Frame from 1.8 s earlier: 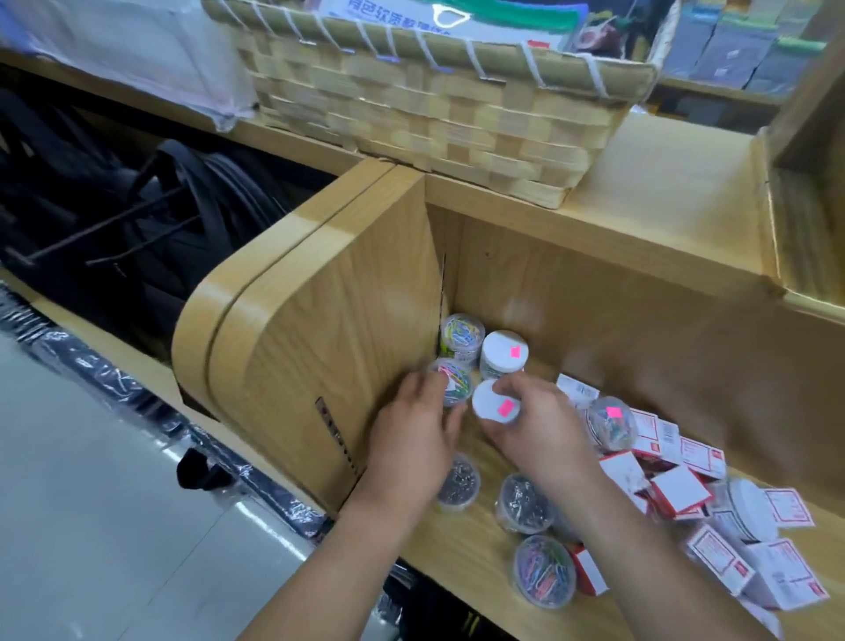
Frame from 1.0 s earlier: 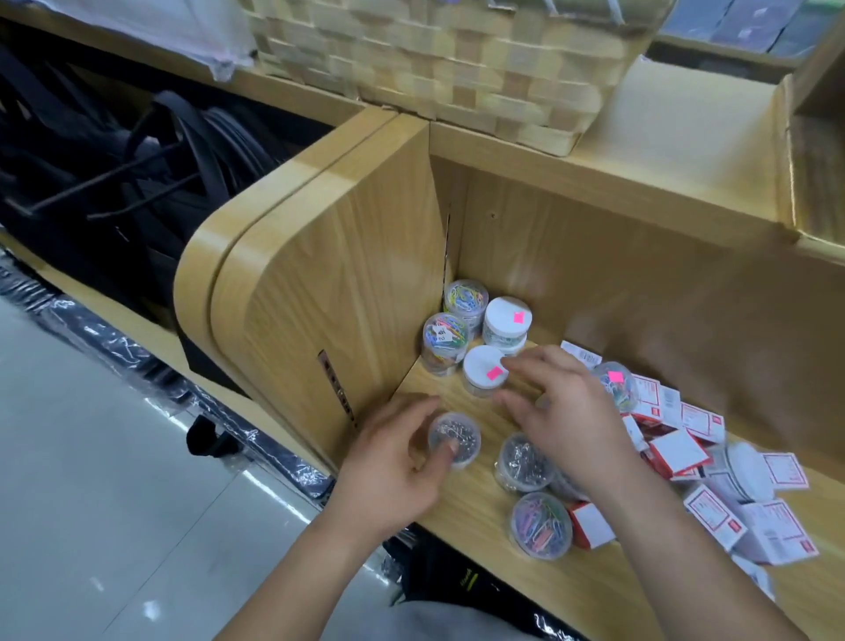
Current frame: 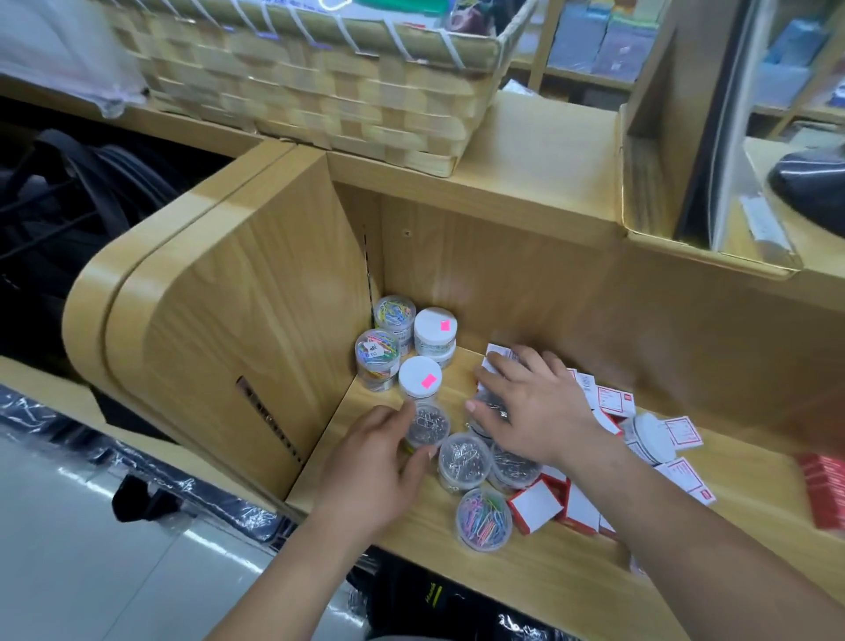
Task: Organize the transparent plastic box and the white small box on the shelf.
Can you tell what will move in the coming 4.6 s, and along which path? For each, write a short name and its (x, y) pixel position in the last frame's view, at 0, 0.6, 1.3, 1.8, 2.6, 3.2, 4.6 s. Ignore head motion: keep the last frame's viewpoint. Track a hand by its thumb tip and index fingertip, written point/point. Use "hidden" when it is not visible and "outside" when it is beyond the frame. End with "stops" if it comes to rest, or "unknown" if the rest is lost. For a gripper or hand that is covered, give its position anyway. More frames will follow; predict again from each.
round clear tub of silver clips: (425, 426) (466, 387) (475, 355) stops
round clear tub of silver clips: (487, 403) (487, 403) (523, 419) (496, 389) (478, 327) stops
round clear tub of silver clips: (463, 461) (463, 461) (463, 461) (457, 439) (463, 386) stops
round clear tub of silver pins: (515, 467) (515, 467) (515, 467) (515, 467) (515, 467) (523, 479) (373, 402)
round clear tub of coloured clips: (483, 519) (483, 519) (483, 519) (483, 519) (483, 519) (487, 525) (355, 405)
round clear tub of coloured clips with pink sticker: (549, 387) (574, 398) hidden hidden hidden (568, 395) (568, 395)
left hand: (432, 444)/(415, 398) (459, 397)/(465, 374) (458, 398)/(467, 375) (456, 469)/(456, 425) (461, 408)/(462, 385) (493, 564)/(496, 497) (340, 492)/(348, 445)
right hand: (472, 400)/(481, 379) (546, 390)/(549, 375) (498, 438)/(515, 418) (485, 403)/(492, 371) (498, 351)/(490, 322) (513, 510)/(513, 460) (362, 432)/(373, 385)

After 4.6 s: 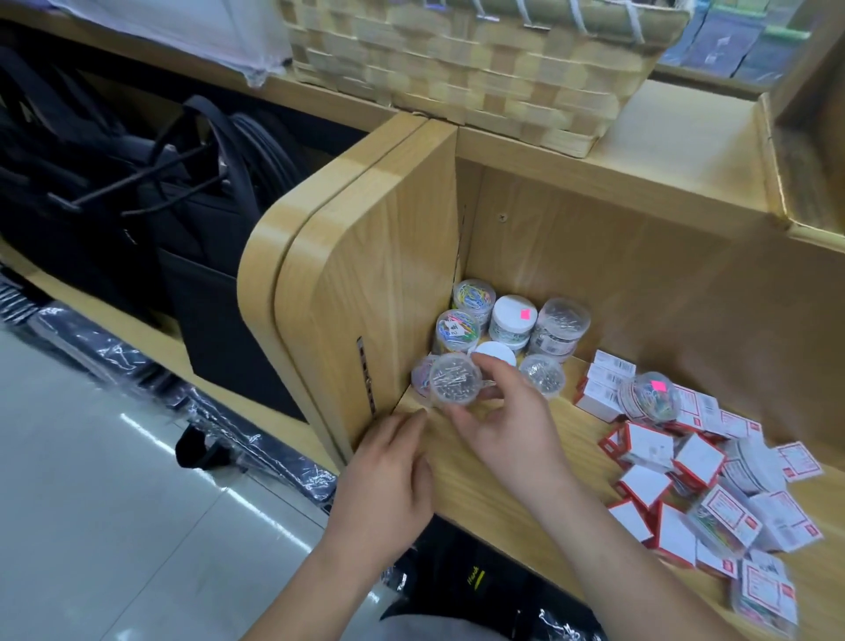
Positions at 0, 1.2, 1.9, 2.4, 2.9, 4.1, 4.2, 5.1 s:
round clear tub of silver pins: (454, 379) (432, 360) stops
square clear plastic box of clips: (725, 518) (725, 518) (743, 523) (589, 483) (579, 495) (565, 428) (564, 425) (574, 426)
square clear plastic box of clips: (766, 593) (773, 577) (790, 597) (715, 513) (636, 489) (567, 450) (566, 447) (582, 407)
left hand: (418, 461)/(426, 418) (618, 566)/(630, 516) (746, 559)/(712, 509) (590, 518)/(578, 466) (571, 543)/(556, 491) (555, 488)/(564, 451) (553, 487)/(564, 449) (541, 457)/(544, 439)
right hand: (443, 406)/(460, 363) (719, 579)/(741, 566) (750, 609)/(803, 582) (691, 547)/(762, 502) (611, 523)/(654, 477) (598, 406)/(593, 384) (595, 409)/(586, 385) (590, 457)/(604, 429)

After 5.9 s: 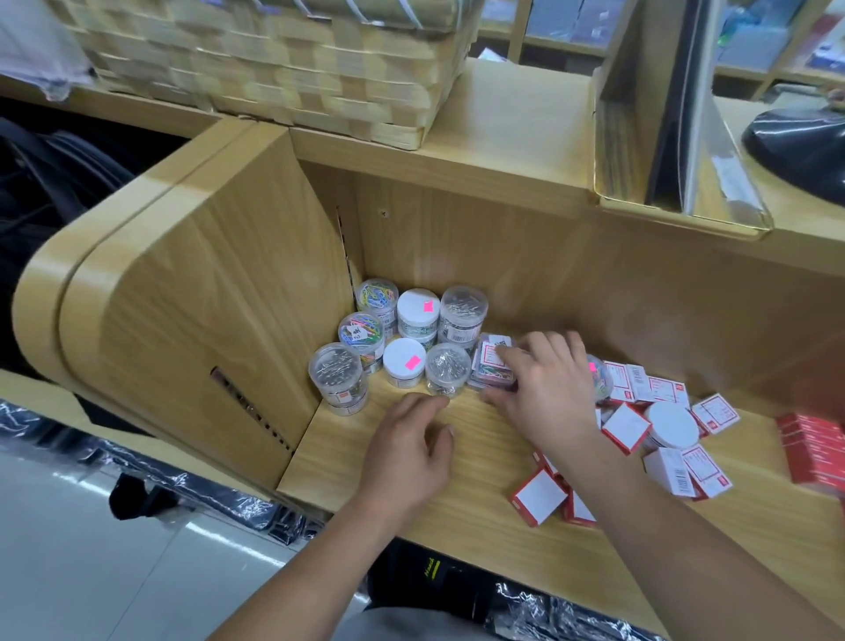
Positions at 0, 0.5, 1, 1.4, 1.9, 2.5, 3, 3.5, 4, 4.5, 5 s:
round clear tub of coloured clips with pink sticker: (595, 378) (595, 378) (595, 378) (595, 378) (617, 382) (587, 446) (543, 445) (453, 460) (351, 447) (335, 449) (315, 461)
square clear plastic box of coloured clips: hidden hidden hidden hidden (651, 448) (651, 448) (638, 440) (607, 416) (429, 441) (414, 435) (416, 436)
small white and red box: (669, 472) (669, 472) (669, 472) (669, 472) (678, 481) (652, 447) (666, 462) (680, 478) (695, 494) stops
left hand: (450, 429)/(447, 402) (442, 422)/(440, 394) (516, 490)/(514, 452) (563, 517)/(565, 464) (602, 397)/(591, 373) (578, 478)/(571, 418) (543, 478)/(521, 403) (465, 487)/(444, 431) (366, 466)/(354, 437) (344, 478)/(353, 462) (323, 497)/(334, 467)
right hand: (488, 399)/(508, 363) (503, 385)/(511, 352) (575, 412)/(582, 391) (689, 519)/(693, 497) (687, 499)/(687, 480) (633, 460)/(645, 418) (601, 451)/(620, 436) (568, 438)/(595, 394) (427, 465)/(434, 423) (405, 452)/(418, 410) (335, 406)/(351, 375)

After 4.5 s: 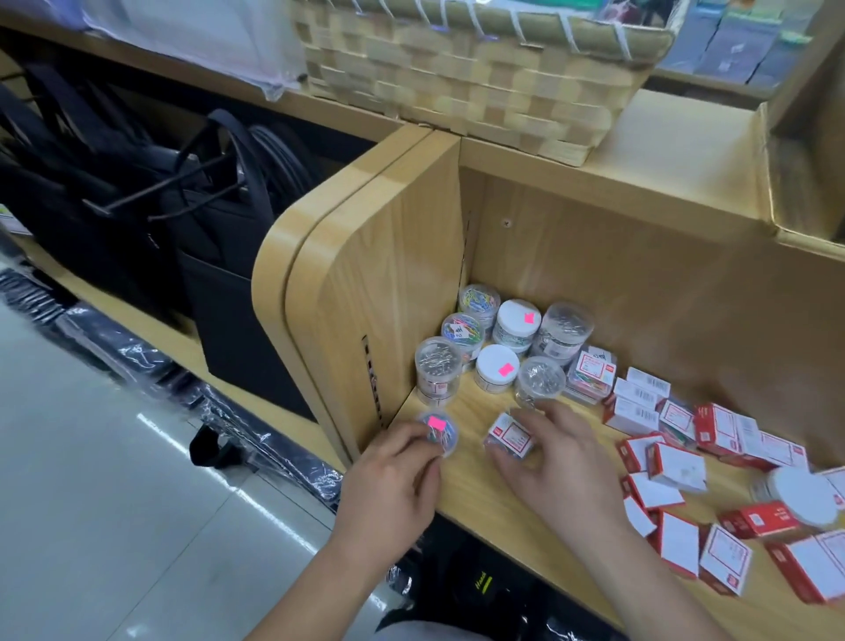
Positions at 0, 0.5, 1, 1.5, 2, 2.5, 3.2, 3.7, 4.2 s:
round clear tub of silver pins: (438, 359) (448, 368) (556, 365) (549, 358) stops
round clear tub of coloured clips with pink sticker: (434, 434) (416, 441) (432, 432) (442, 434) (444, 363) stops
square clear plastic box of coloured clips: (511, 436) (510, 438) (509, 439) (509, 439) (509, 439) (509, 440) (550, 439) (611, 423) (602, 360)
left hand: (435, 463)/(444, 450) (414, 476)/(426, 451) (426, 462)/(441, 443) (452, 462)/(437, 441) (449, 393)/(442, 369) (513, 482)/(498, 438) (532, 447)/(521, 410) (563, 387)/(567, 374) (515, 437)/(527, 418)
right hand: (493, 452)/(509, 415) (434, 395)/(452, 369) (539, 387)/(567, 360) (529, 379)/(560, 349) (535, 422)/(547, 406) (535, 464)/(532, 433) (575, 447)/(579, 421) (625, 439)/(638, 431) (608, 361)/(611, 394)

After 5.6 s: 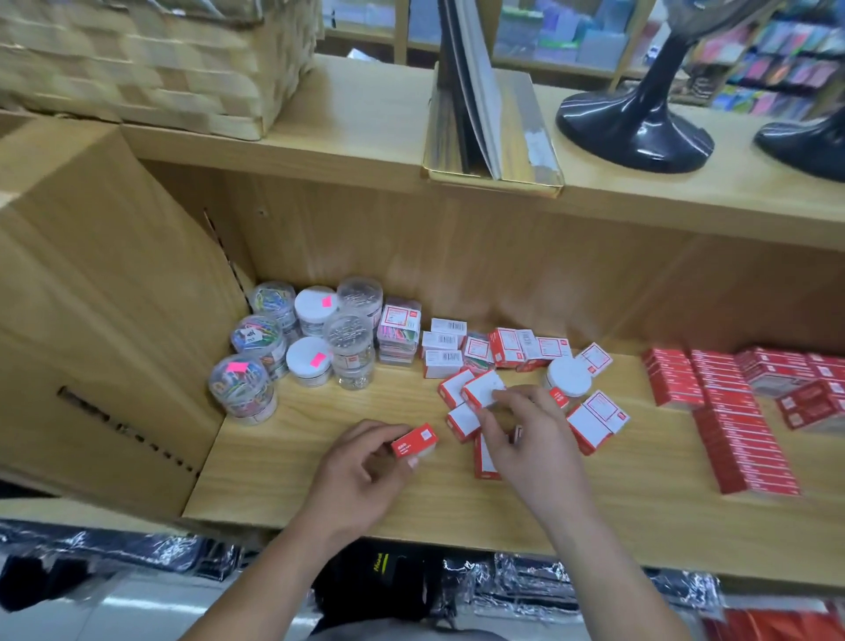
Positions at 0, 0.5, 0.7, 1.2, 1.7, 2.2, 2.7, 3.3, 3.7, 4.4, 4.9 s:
tub with plain white lid: (568, 379) (571, 371) (571, 368) (392, 360) (286, 321) (307, 339) stops
left hand: (415, 459)/(416, 434) (419, 457)/(415, 427) (419, 460)/(414, 426) (369, 452)/(365, 426) (252, 417)/(254, 388) (290, 437)/(289, 406) (290, 442)/(288, 410) (347, 446)/(348, 424) (417, 478)/(425, 448) (418, 470)/(416, 438) (397, 428)/(388, 404)
right hand: (483, 417)/(490, 400) (545, 375)/(571, 358) (550, 371)/(572, 355) (377, 379)/(387, 345) (269, 334)/(279, 313) (304, 372)/(302, 335) (294, 370)/(311, 343) (402, 408)/(407, 395) (502, 470)/(527, 439) (520, 471)/(540, 439) (464, 391)/(467, 379)

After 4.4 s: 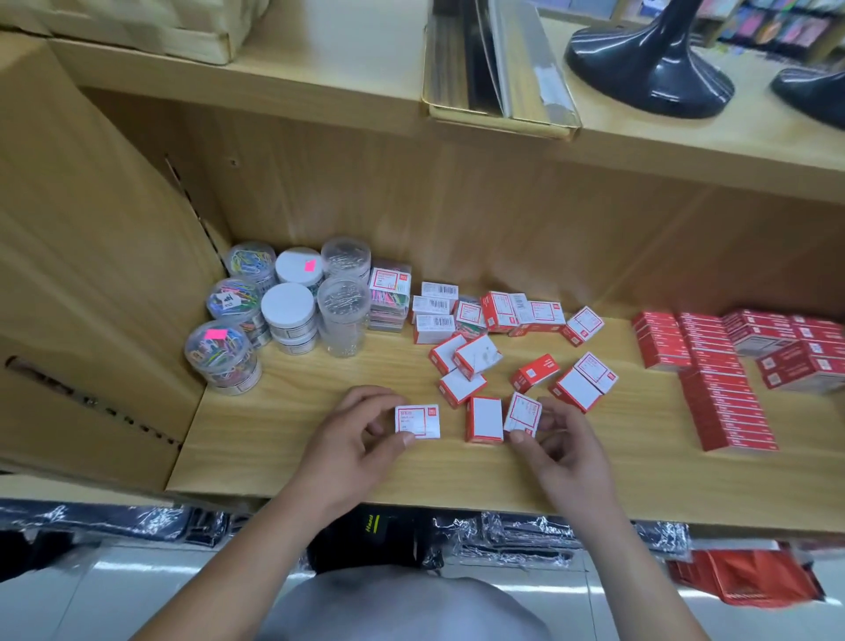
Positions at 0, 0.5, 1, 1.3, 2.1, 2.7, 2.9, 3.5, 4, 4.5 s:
small white and red box: (417, 422) (415, 410) (415, 410) (415, 410) (415, 410) (415, 410) (414, 412) (402, 440) (401, 429) (429, 398)
small white and red box: (434, 328) (434, 328) (439, 343) (452, 355) (450, 368) (460, 376) (473, 376) (428, 391) (405, 414) (425, 383)
small white and red box: (523, 415) (552, 426) (588, 439) stops
small white and red box: (449, 353) (449, 353) (449, 353) (449, 353) (449, 353) (449, 353) (449, 353) (449, 353) (449, 353) (473, 393)
small white and red box: (477, 355) (479, 359) (515, 382) (536, 396) (536, 396) (536, 396) (536, 396) (536, 396) (536, 396) hidden
left hand: (411, 437)/(408, 405) (388, 396)/(378, 372) (379, 411)/(369, 371) (389, 405)/(385, 379) (442, 378)/(438, 366) (443, 399)/(448, 345) (427, 414)/(419, 365) (394, 465)/(394, 429) (405, 456)/(395, 387) (436, 416)/(422, 371)
right hand: (512, 435)/(534, 404) (458, 357)/(461, 344) (432, 359)/(431, 315) (481, 356)/(483, 322) (531, 397)/(536, 377) (479, 371)/(478, 344) (490, 372)/(490, 343) (408, 397)/(412, 386) (411, 455)/(394, 405) (458, 396)/(482, 388)

